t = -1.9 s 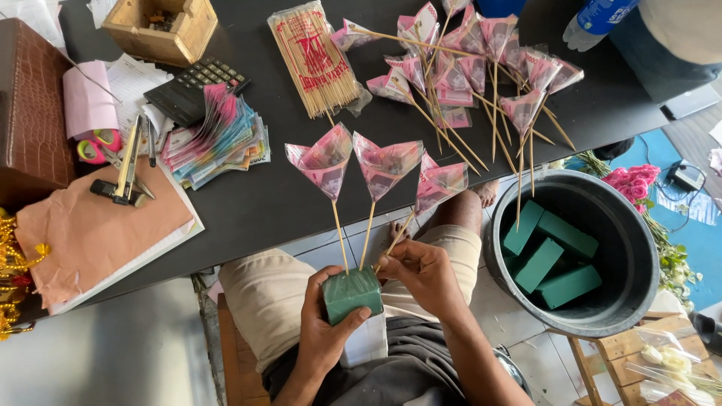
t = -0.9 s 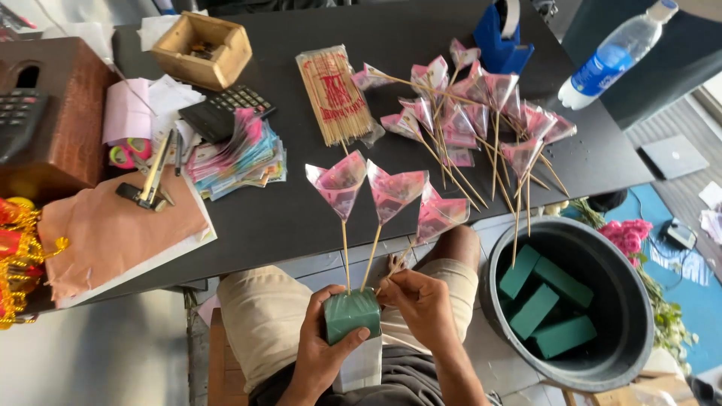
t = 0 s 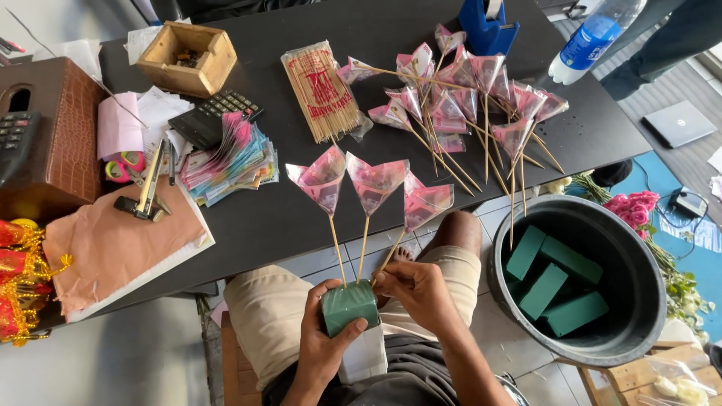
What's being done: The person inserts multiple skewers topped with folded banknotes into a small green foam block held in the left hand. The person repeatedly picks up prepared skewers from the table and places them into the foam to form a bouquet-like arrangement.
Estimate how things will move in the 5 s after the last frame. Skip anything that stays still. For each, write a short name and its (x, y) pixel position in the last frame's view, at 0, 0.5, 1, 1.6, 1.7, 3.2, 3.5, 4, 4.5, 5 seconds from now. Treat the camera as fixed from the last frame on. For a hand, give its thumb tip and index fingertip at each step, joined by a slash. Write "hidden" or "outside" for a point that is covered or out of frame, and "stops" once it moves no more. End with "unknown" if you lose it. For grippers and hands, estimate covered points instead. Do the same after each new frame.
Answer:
green foam block with white base: (352, 319) (342, 299) (348, 305) (346, 302) (348, 303) (338, 302) (337, 302) (337, 307) stops
skewer with folded pink banknote: (410, 224) (389, 195) (395, 204) (394, 205) (398, 204) (380, 202) (377, 203) (373, 211) (379, 217) (385, 216)
skewer with folded pink banknote: (541, 115) (541, 115) (541, 115) (541, 115) (549, 119) (428, 199) (432, 204) (416, 216) (414, 227) (414, 227)
left hand: (364, 321)/(340, 285) (351, 297)/(327, 263) (357, 301)/(333, 269) (357, 300)/(333, 268) (358, 300)/(335, 267) (352, 301)/(323, 266) (346, 299)/(323, 269) (346, 305)/(322, 276) (349, 309)/(325, 279) (351, 311)/(328, 279)

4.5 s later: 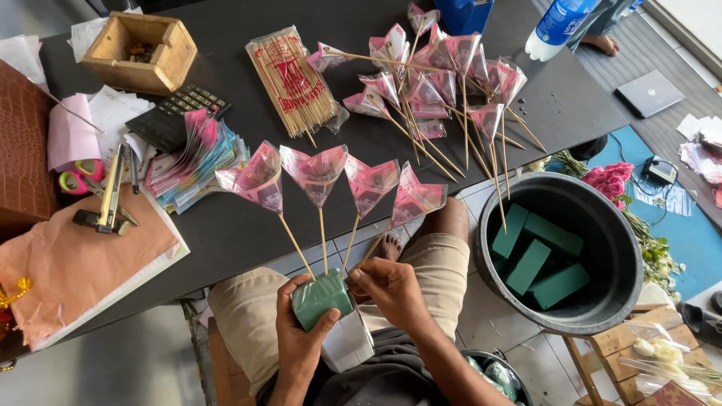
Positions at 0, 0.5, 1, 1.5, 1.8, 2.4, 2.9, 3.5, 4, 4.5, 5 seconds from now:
skewer with folded pink banknote: (361, 211) (367, 210) (370, 212) (366, 211) (368, 214) (355, 203) (375, 202) (365, 205) (365, 208) (375, 213) (373, 209)
skewer with folded pink banknote: (397, 220) (390, 222) (387, 232) (393, 225) (395, 232) (385, 222) (390, 223) (378, 235) (387, 234) (382, 247) (366, 249)
skewer with folded pink banknote: (505, 100) (505, 100) (505, 100) (505, 100) (505, 100) (505, 100) (503, 98) (248, 259) (249, 263) (238, 265) (134, 213)
left hand: (336, 309)/(309, 279) (339, 312)/(313, 280) (340, 313)/(313, 282) (339, 312)/(312, 280) (340, 313)/(314, 282) (332, 305)/(307, 276) (343, 301)/(319, 271) (315, 300)/(314, 274) (308, 300)/(329, 288) (301, 295)/(318, 302) (226, 247)/(239, 252)
right hand: (352, 275)/(351, 280) (356, 279)/(351, 277) (353, 280)/(351, 283) (353, 279)/(352, 282) (353, 282)/(352, 286) (536, 183)/(535, 186) (506, 156)/(511, 162) (325, 313)/(325, 306) (321, 315)/(316, 309) (358, 305)/(360, 272) (330, 334)/(326, 279)

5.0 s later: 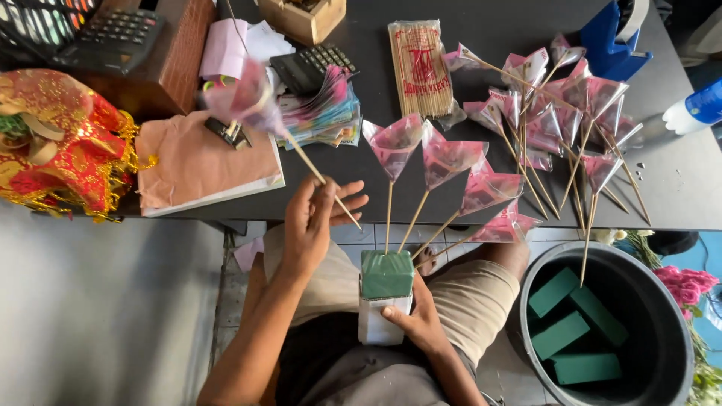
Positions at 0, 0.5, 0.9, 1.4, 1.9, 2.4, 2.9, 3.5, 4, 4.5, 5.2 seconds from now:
skewer with folded pink banknote: (464, 210) (468, 212) (466, 215) (469, 213) (471, 219) (474, 222) (468, 219) (465, 215) (471, 222) stops
skewer with folded pink banknote: (282, 131) (341, 143) (349, 150) (353, 153) (351, 160) (345, 149) (353, 152) (351, 168) (355, 171) (360, 177) (362, 183)
left hand: (334, 190)/(340, 200) (369, 214)/(370, 218) (371, 218)/(377, 218) (377, 227)/(376, 231) (379, 230)/(379, 236) (368, 217)/(374, 224) (369, 223)/(375, 231) (370, 228)/(379, 228) (373, 229)/(376, 244) (376, 234)/(380, 247) (364, 199)/(370, 172)

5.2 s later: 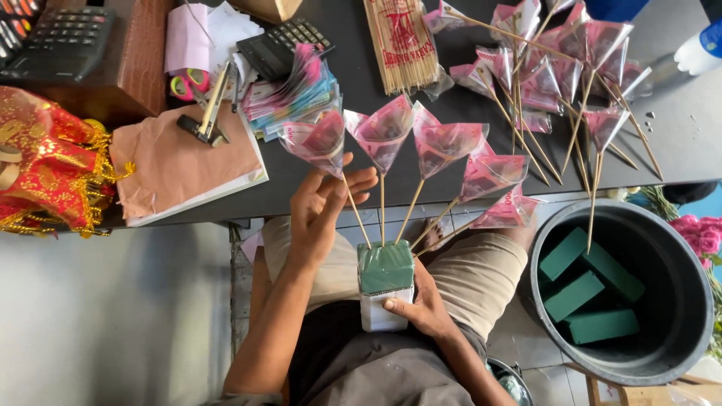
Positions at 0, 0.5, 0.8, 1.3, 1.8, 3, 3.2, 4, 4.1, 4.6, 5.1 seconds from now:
green foam block with white base: (386, 283) (384, 281) (386, 281) (385, 284) (387, 286) (387, 287) (387, 288) (384, 280) (380, 280) (373, 269) (374, 265)
skewer with folded pink banknote: (463, 196) (460, 192) (465, 194) (462, 195) (462, 198) (461, 199) (462, 200) (458, 190) (445, 190) (425, 167) (425, 166)
skewer with folded pink banknote: (476, 223) (473, 218) (479, 218) (476, 222) (476, 223) (474, 226) (476, 226) (475, 215) (465, 214) (447, 193) (445, 192)
skewer with folded pink banknote: (338, 170) (329, 165) (342, 169) (334, 172) (340, 178) (342, 186) (342, 186) (336, 177) (323, 179) (305, 167) (308, 164)
left hand: (344, 186)/(350, 156) (339, 168)/(345, 161) (360, 193)/(359, 173) (362, 220)/(373, 228) (366, 226)/(377, 233) (368, 233)/(379, 238) (368, 233)/(380, 241) (385, 285)/(376, 231) (386, 282)/(374, 239) (377, 266)/(365, 233) (375, 262)/(363, 229)
right hand: (383, 300)/(386, 253) (383, 298)/(384, 250) (386, 298)/(388, 249) (386, 301)/(386, 249) (388, 303)/(388, 252) (388, 305)/(386, 254) (389, 305)/(386, 254) (391, 306)/(384, 247) (408, 303)/(395, 247) (614, 210)/(619, 216) (643, 147)/(641, 147)

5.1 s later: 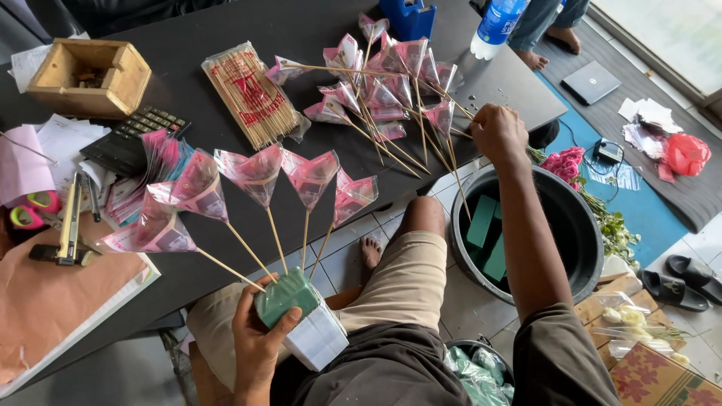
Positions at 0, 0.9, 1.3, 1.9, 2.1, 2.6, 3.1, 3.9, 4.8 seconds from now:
skewer with folded pink banknote: (309, 204) (324, 210) (323, 211) (326, 214) (338, 206) (334, 207) (332, 213) stops
skewer with folded pink banknote: (336, 220) (343, 228) (345, 229) (346, 231) (355, 224) (352, 226) (350, 231) stops
skewer with folded pink banknote: (192, 247) (212, 227) (213, 240) (213, 246) (231, 225) (229, 232) (226, 239) stops
skewer with folded pink banknote: (449, 98) (238, 282) (208, 295) (172, 344) (84, 362) (158, 286) (133, 269) (143, 284) (150, 277)
left hand: (296, 312)/(276, 284) (288, 321)/(288, 298) (273, 320)/(290, 299) (250, 323)/(278, 315) (185, 333)/(211, 326) (228, 305)/(239, 311) (207, 288)/(220, 286) (220, 297)/(232, 295) (227, 299)/(241, 301)
right hand: (474, 125)/(474, 125) (312, 330)/(312, 325) (300, 343)/(301, 334) (314, 341)/(301, 294) (317, 334)/(303, 295) (314, 338)/(302, 300) (303, 343)/(296, 303) (311, 340)/(300, 294) (314, 340)/(303, 300)

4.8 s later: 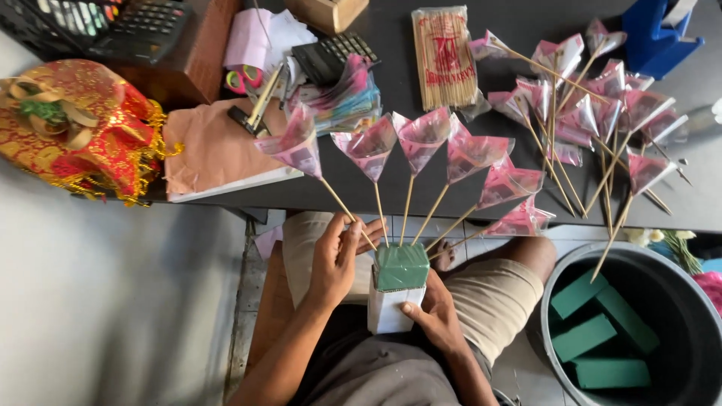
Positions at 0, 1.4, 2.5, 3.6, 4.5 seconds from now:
skewer with folded pink banknote: (317, 173) (338, 190) (344, 200) (350, 201) (347, 207)
left hand: (360, 225)/(366, 232) (369, 236)/(370, 252) (376, 244)/(389, 247) (376, 246)/(385, 246) (378, 245)/(386, 256)

